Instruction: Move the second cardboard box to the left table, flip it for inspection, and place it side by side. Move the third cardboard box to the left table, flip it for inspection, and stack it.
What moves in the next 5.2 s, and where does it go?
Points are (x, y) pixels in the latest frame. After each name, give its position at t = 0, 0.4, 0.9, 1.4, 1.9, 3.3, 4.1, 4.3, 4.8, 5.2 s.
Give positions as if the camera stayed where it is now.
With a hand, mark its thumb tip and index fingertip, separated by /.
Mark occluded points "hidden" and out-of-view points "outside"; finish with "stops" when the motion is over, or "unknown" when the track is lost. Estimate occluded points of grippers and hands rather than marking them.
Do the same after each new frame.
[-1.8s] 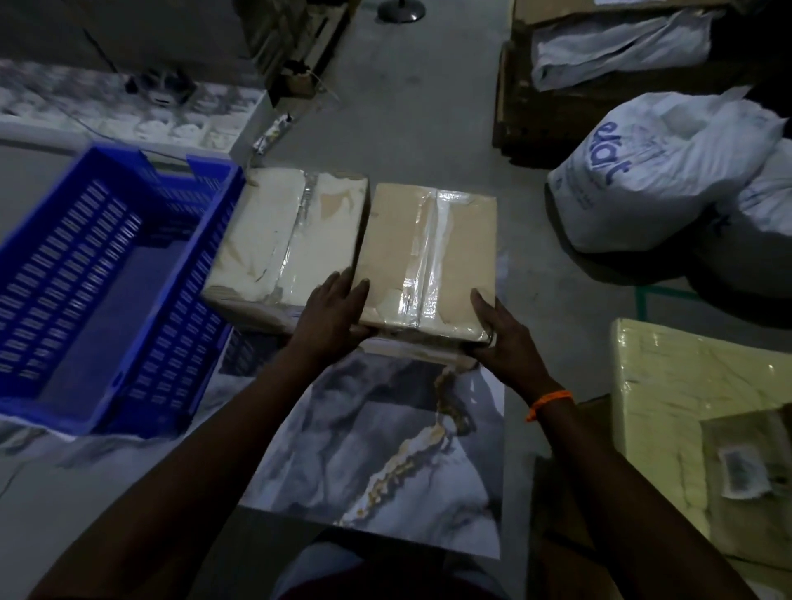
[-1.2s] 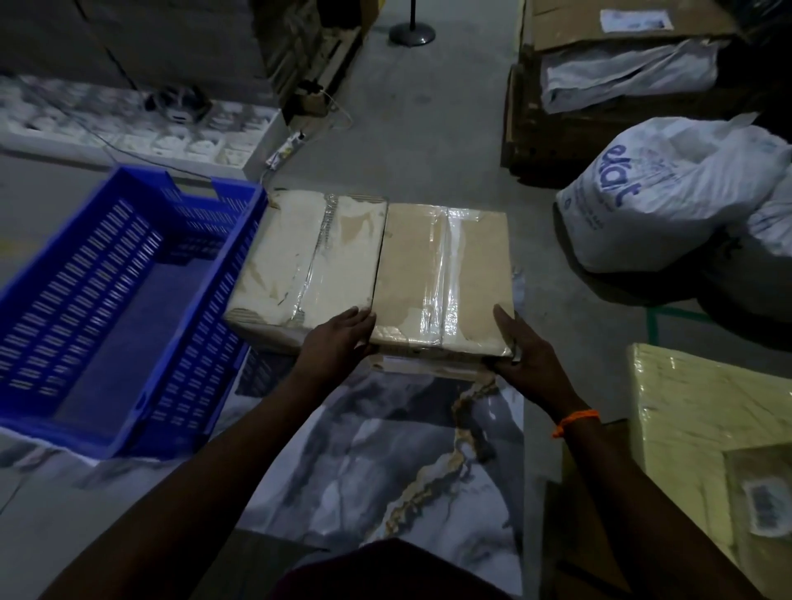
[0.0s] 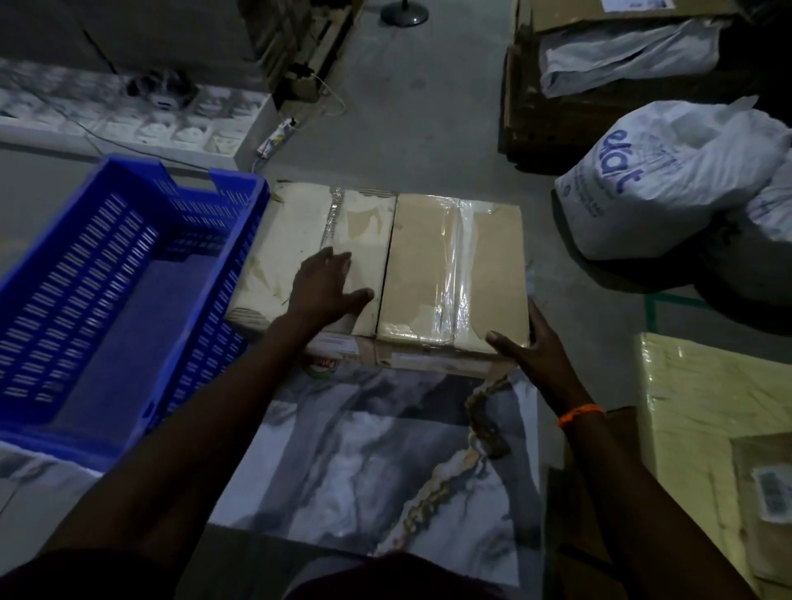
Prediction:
left hand: (372, 292)/(341, 260) (395, 232)/(381, 186) (403, 240)/(385, 200) (358, 350)/(366, 304) (374, 354)/(374, 305) outside outside outside outside outside
right hand: (488, 337)/(508, 297) (491, 340)/(518, 295) (487, 351)/(518, 306) (491, 353)/(515, 306) (497, 347)/(522, 306) outside outside outside outside outside

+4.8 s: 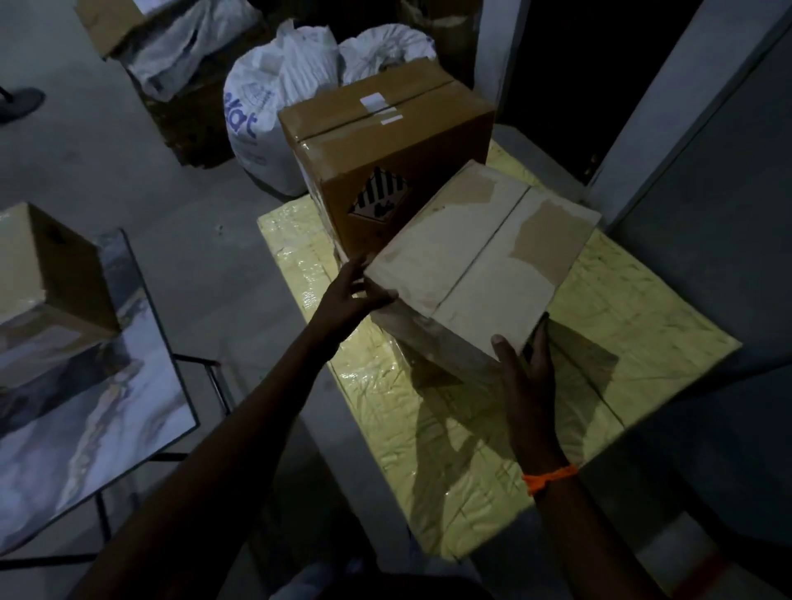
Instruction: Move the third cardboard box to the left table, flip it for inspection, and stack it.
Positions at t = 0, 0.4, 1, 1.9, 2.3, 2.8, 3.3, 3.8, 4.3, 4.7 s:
PICO cardboard box with torn pale patches: (480, 270) (421, 354) outside (11, 467) outside outside outside outside outside outside
left hand: (396, 291)/(377, 257) (347, 411)/(328, 366) outside outside outside outside outside outside outside outside
right hand: (494, 337)/(538, 309) (457, 439)/(520, 389) (34, 536)/(82, 455) (37, 411)/(62, 371) outside outside outside outside outside/(15, 428) outside/(37, 430)

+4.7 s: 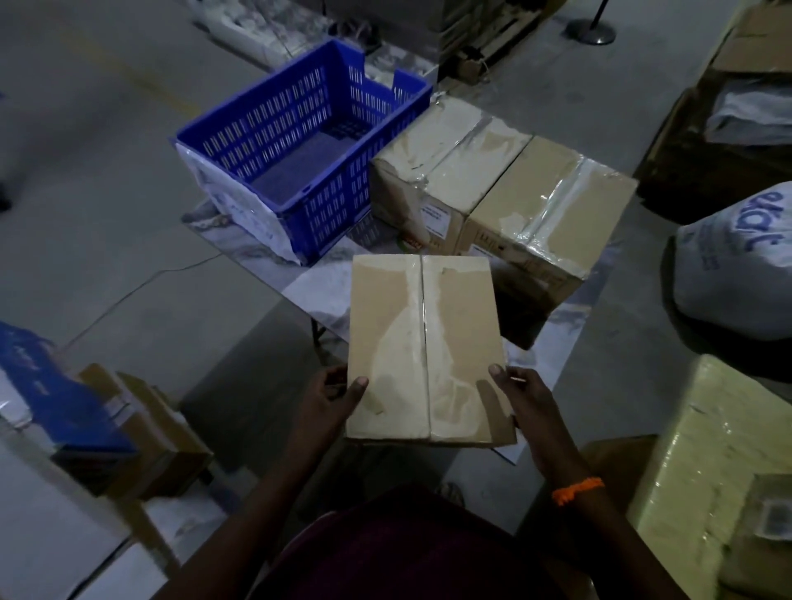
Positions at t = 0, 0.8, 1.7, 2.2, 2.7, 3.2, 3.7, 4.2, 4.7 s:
PICO cardboard box with torn pale patches: (427, 350) (431, 313) (480, 326) (464, 322) (462, 336) (473, 340) (468, 342) (450, 355) (447, 360)
left hand: (366, 382)/(355, 375) (321, 279)/(347, 274) (379, 309)/(383, 319) (347, 284)/(343, 266) (402, 265)/(401, 250) (415, 314)/(390, 279) (388, 327)/(378, 288) (352, 346)/(355, 352) (369, 327)/(350, 290)
right hand: (492, 363)/(495, 369) (543, 310)/(522, 304) (591, 369)/(576, 347) (515, 339)/(518, 317) (528, 357)/(554, 353) (550, 352)/(577, 331) (540, 370)/(578, 343) (545, 441)/(542, 420) (519, 350)/(530, 345)

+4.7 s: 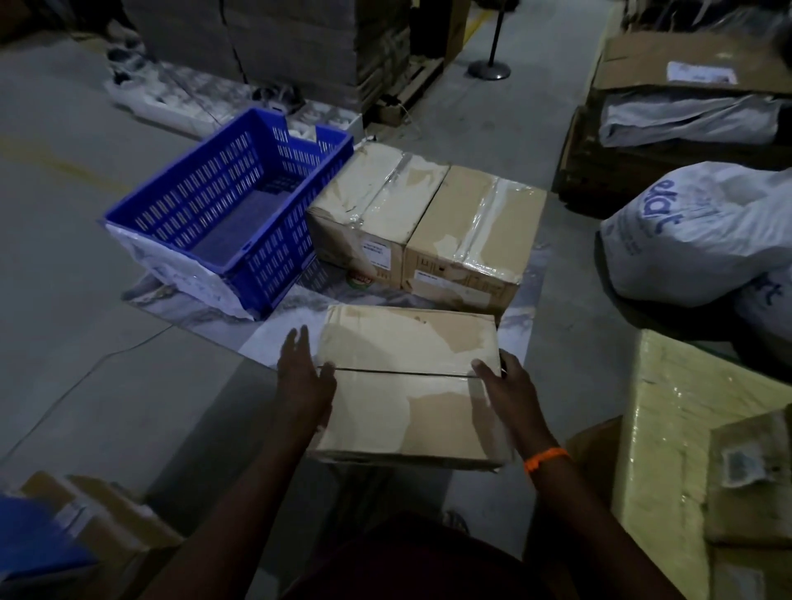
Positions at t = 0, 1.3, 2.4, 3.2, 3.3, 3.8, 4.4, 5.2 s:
PICO cardboard box with torn pale patches: (411, 384) (428, 369) (430, 368) (427, 367) (428, 368) (432, 379) (440, 381) (442, 374)
left hand: (330, 367)/(305, 335) (339, 356)/(332, 360) (415, 373)/(409, 337) (398, 399)/(383, 353) (394, 390)/(377, 344) (330, 341)/(324, 346) (348, 419)/(342, 406) (428, 374)/(420, 336)
right hand: (475, 360)/(485, 353) (527, 373)/(521, 375) (435, 362)/(443, 329) (469, 388)/(477, 355) (473, 382)/(487, 348) (538, 355)/(535, 358) (543, 428)/(541, 439) (446, 357)/(466, 327)

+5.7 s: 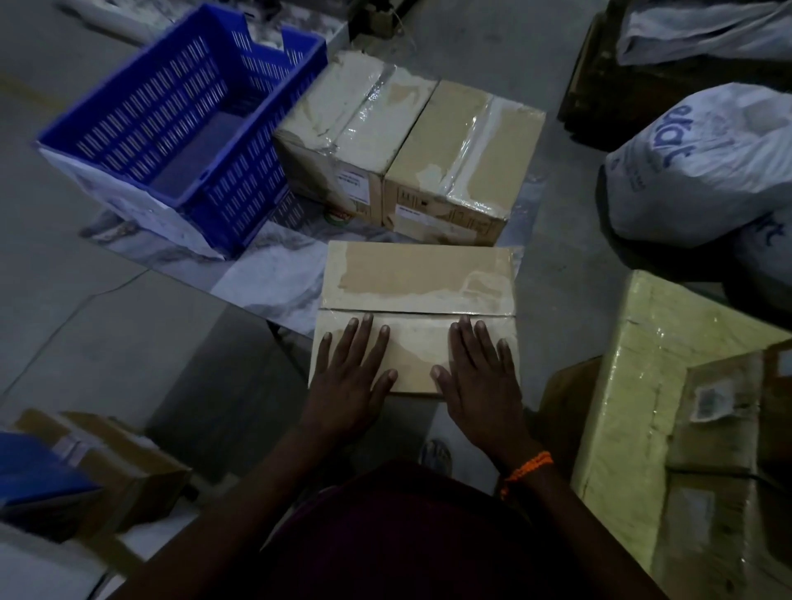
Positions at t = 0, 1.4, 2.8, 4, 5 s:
PICO cardboard box with torn pale patches: (417, 319) (424, 305) (427, 300) (429, 296) (419, 318)
left hand: (389, 373)/(381, 329) (290, 294)/(314, 302) (404, 305)/(391, 262) (361, 262)/(346, 250) (345, 334)/(321, 317)
right hand: (440, 366)/(458, 325) (564, 288)/(527, 300) (439, 299)/(451, 265) (497, 268)/(514, 271) (486, 358)/(514, 337)

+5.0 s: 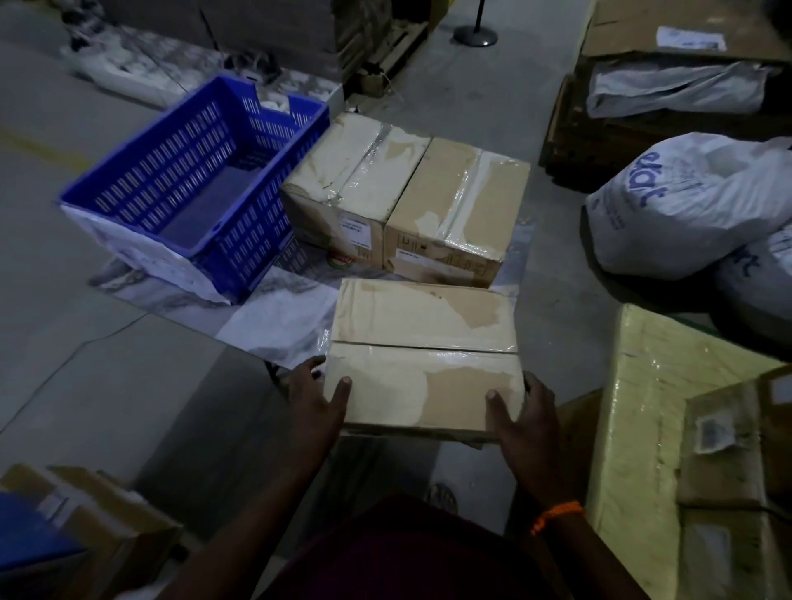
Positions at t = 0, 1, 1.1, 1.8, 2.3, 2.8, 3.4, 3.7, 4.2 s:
PICO cardboard box with torn pale patches: (424, 358) (426, 354) (425, 356) (427, 357) (428, 359) (433, 395) (399, 348) (409, 320) (430, 316)
left hand: (353, 376)/(328, 360) (409, 380)/(394, 338) (403, 405)/(391, 362) (379, 382)/(353, 338) (393, 335)/(384, 278) (388, 366)/(361, 360) (275, 287)/(311, 298) (315, 305)/(334, 315) (389, 294)/(392, 258)
right hand: (491, 395)/(516, 374) (436, 381)/(450, 342) (445, 404)/(453, 366) (478, 412)/(519, 386) (483, 405)/(520, 405) (495, 401)/(513, 388) (520, 327)/(501, 315) (521, 326)/(505, 305) (469, 316)/(489, 273)

